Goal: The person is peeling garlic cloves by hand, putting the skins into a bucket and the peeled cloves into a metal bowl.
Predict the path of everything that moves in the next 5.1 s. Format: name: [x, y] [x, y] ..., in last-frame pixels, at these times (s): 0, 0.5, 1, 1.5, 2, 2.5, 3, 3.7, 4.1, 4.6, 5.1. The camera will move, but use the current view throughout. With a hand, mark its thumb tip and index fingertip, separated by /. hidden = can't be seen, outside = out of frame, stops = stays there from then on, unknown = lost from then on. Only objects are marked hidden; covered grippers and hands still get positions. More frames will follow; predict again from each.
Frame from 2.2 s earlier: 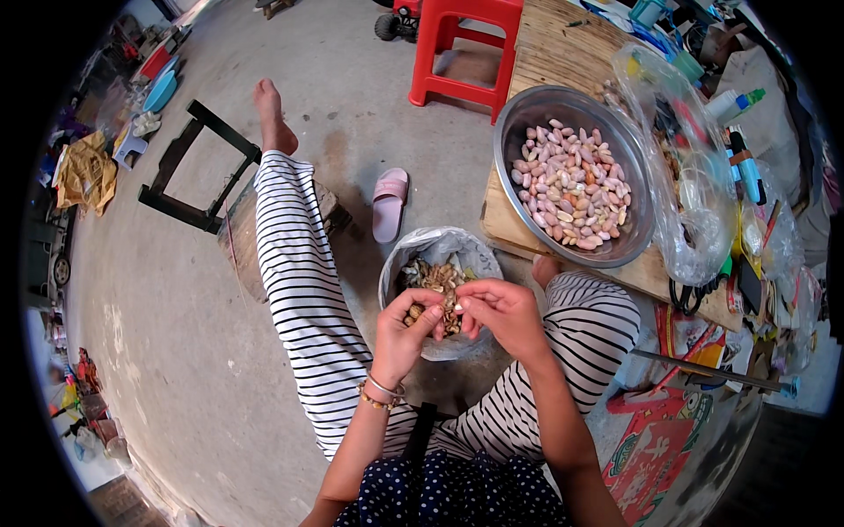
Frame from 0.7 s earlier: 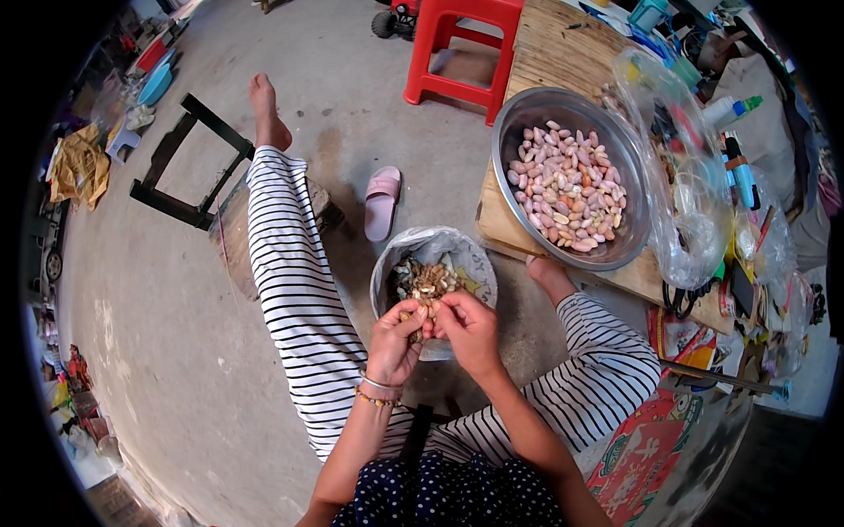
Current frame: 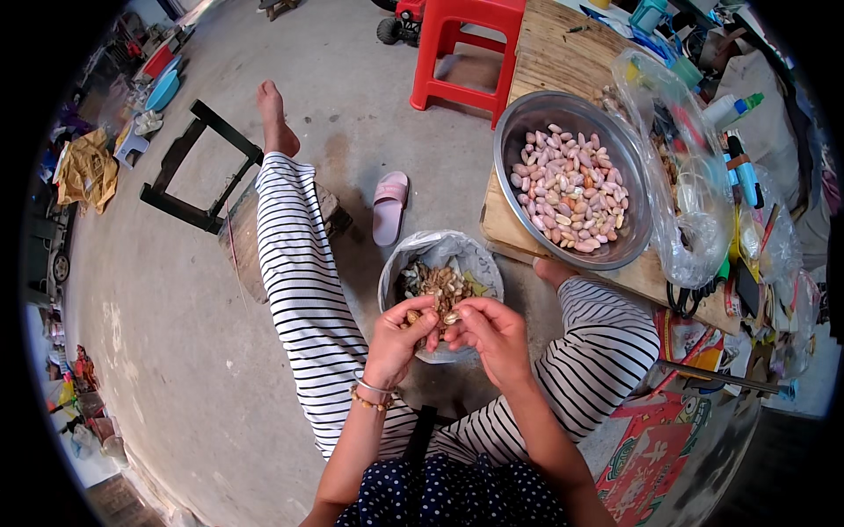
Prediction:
peanut pod: [448, 316] [448, 311] [417, 290] hidden hidden hidden hidden hidden hidden hidden hidden
handful of unshelled peanuts: [413, 318] [409, 318] [382, 310] [405, 315] hidden hidden hidden hidden [391, 326] [434, 343] hidden
peanut pod: hidden hidden hidden hidden hidden hidden hidden hidden hidden [439, 318] [432, 299]
left hand: [430, 313]/[437, 300] [437, 316]/[443, 310] [410, 300]/[413, 290] [428, 312]/[432, 298] [408, 299]/[417, 289] [381, 302]/[389, 294] [386, 300]/[394, 294] [389, 303]/[397, 296] [371, 284]/[409, 282] [399, 289]/[459, 287] [421, 299]/[432, 299]
right hand: [465, 310]/[455, 309] [464, 301]/[447, 294] [478, 283]/[437, 288] [635, 220]/[636, 176] [595, 340]/[582, 334] [559, 284]/[547, 278] [548, 287]/[537, 284] [543, 289]/[532, 287] [582, 309]/[572, 306] [456, 333]/[455, 321] [439, 296]/[433, 289]

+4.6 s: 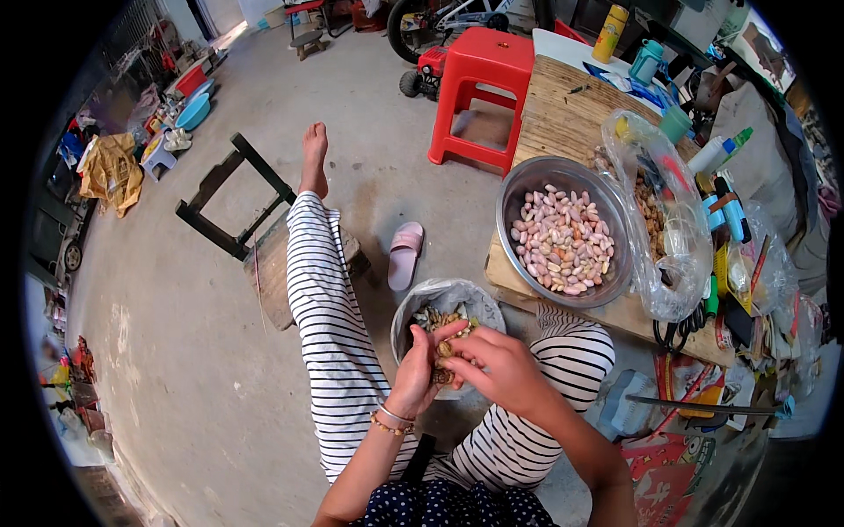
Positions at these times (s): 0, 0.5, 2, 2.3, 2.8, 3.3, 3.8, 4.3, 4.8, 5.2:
handful of unshelled peanuts: [439, 373] hidden hidden [423, 360] [427, 364] [431, 368] [430, 369] [429, 370] [419, 368] [420, 356]
peanut pod: [444, 349] [439, 335] [450, 336] [437, 331] [440, 332] [445, 334] [443, 337] [449, 343] [440, 336] [444, 337]
left hand: [411, 323]/[463, 325] [429, 334]/[439, 335] [442, 333]/[451, 330] [426, 326]/[440, 317] [433, 331]/[441, 320] [436, 333]/[449, 323] [437, 336]/[441, 330] [440, 342]/[447, 337] [427, 336]/[439, 331] [434, 337]/[443, 331]
right hand: [458, 361]/[458, 351] [445, 332]/[441, 326] [459, 331]/[449, 334] [459, 335]/[448, 330] [446, 340]/[452, 329] [456, 334]/[452, 327] [454, 340]/[454, 331] [457, 340]/[460, 340] [461, 335]/[465, 331] [450, 342]/[455, 332]

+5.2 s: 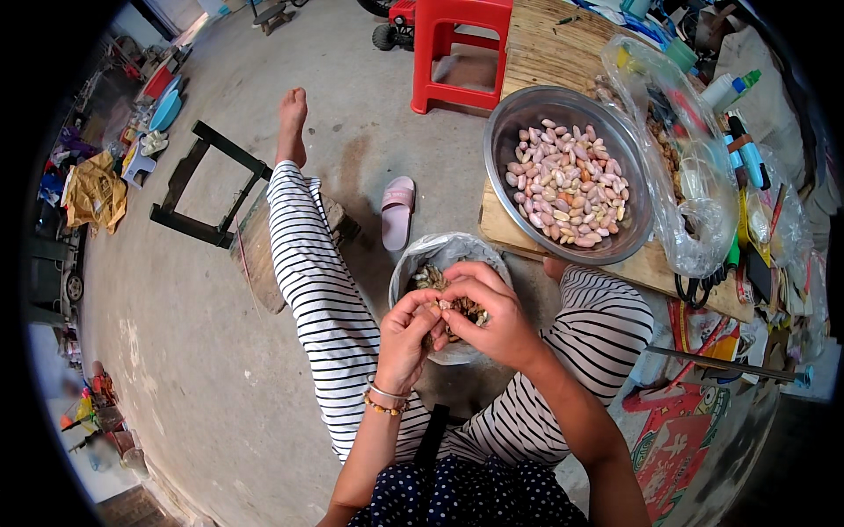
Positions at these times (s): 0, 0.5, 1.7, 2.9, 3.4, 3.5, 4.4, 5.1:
left hand: [433, 305]/[442, 297] [432, 307]/[439, 297] [438, 309]/[439, 299] [441, 309]/[443, 310] [437, 305]/[440, 307] [437, 306]/[441, 307] [438, 309]/[440, 312] [436, 309]/[431, 313]
right hand: [451, 311]/[455, 299] [450, 314]/[451, 301] [456, 307]/[455, 300] [456, 312]/[453, 307] [456, 308]/[447, 301] [456, 307]/[447, 300] [452, 315]/[446, 306] [571, 250]/[566, 239]

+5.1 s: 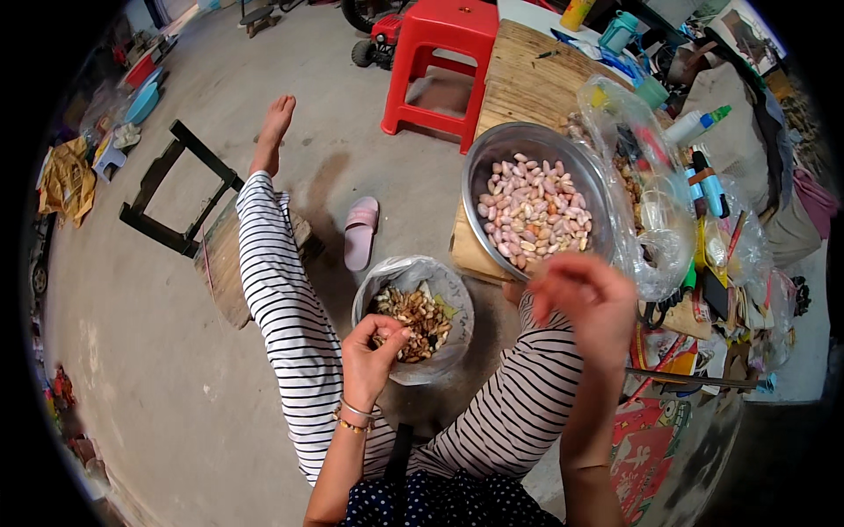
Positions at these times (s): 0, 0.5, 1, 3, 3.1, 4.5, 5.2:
left hand: [405, 331]/[400, 334] [405, 330]/[410, 327] [404, 331]/[412, 333] [412, 332]/[414, 323] [411, 331]/[413, 323] [401, 326]/[409, 323] [419, 337]/[419, 323]
right hand: [541, 280]/[537, 269] [559, 265]/[559, 261] [418, 335]/[418, 327] [422, 333]/[418, 332] [422, 332]/[418, 333] [421, 331]/[418, 321] [443, 299]/[414, 308]

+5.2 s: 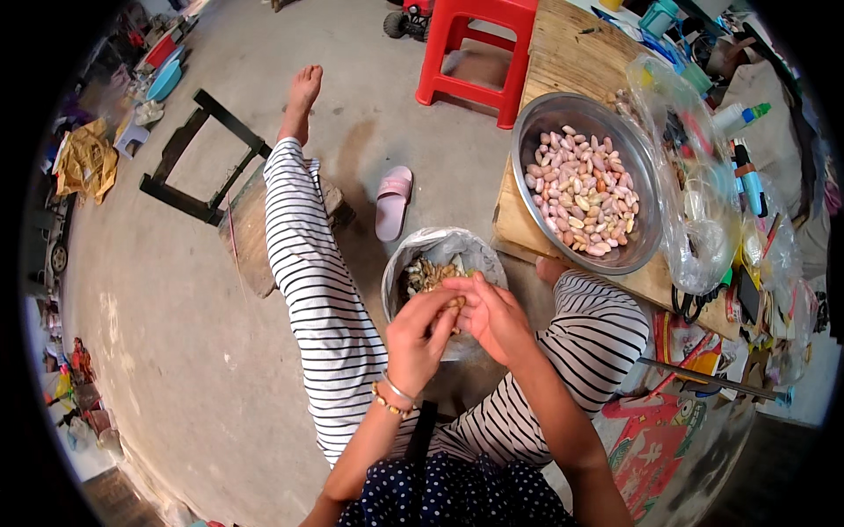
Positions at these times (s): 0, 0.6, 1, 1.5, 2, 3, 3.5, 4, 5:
peanut pod: [458, 302] [443, 299] [440, 303] [443, 301] [443, 298] hidden hidden hidden hidden
left hand: [452, 308]/[454, 293] [435, 299]/[443, 297] [436, 300]/[444, 297] [436, 302]/[446, 299] [434, 300]/[440, 294] [434, 294]/[440, 281] [396, 280]/[435, 271] [412, 291]/[435, 287] [416, 291]/[433, 288]
right hand: [479, 270]/[447, 278] [452, 299]/[451, 297] [454, 301]/[448, 302] [455, 294]/[452, 307] [453, 306]/[458, 295] [613, 232]/[625, 238] [456, 337]/[462, 320] [450, 319]/[452, 301] [441, 311]/[442, 315]

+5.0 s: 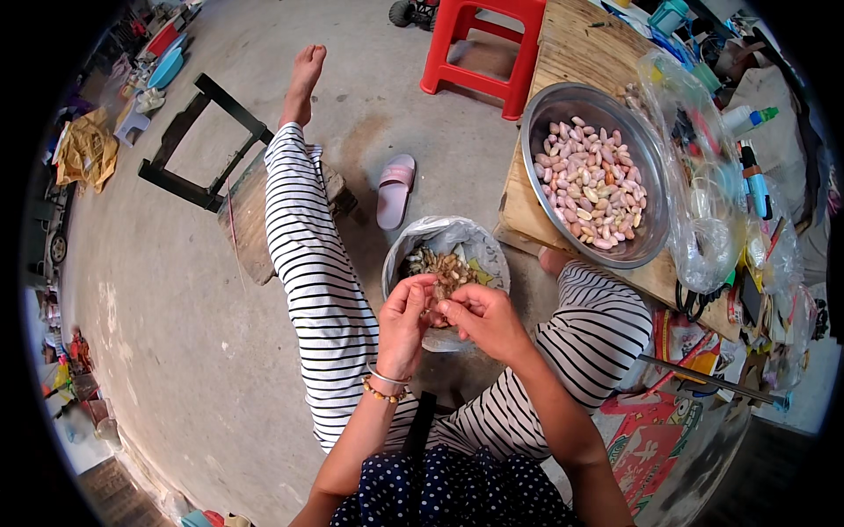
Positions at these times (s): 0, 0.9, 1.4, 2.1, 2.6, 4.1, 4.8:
peanut pod: [438, 298] [446, 293] [447, 295] [446, 293] [435, 288] [464, 293] [445, 292]
left hand: [419, 284]/[435, 281] [436, 292]/[441, 285] [443, 294]/[449, 290] [441, 294]/[446, 290] [411, 278]/[423, 278] [459, 305]/[450, 293] [428, 293]/[441, 290]
right hand: [443, 305]/[444, 309] [451, 304]/[461, 307] [448, 308]/[457, 310] [454, 296]/[450, 301] [461, 289]/[446, 286] [493, 262]/[458, 270] [598, 244]/[645, 208]

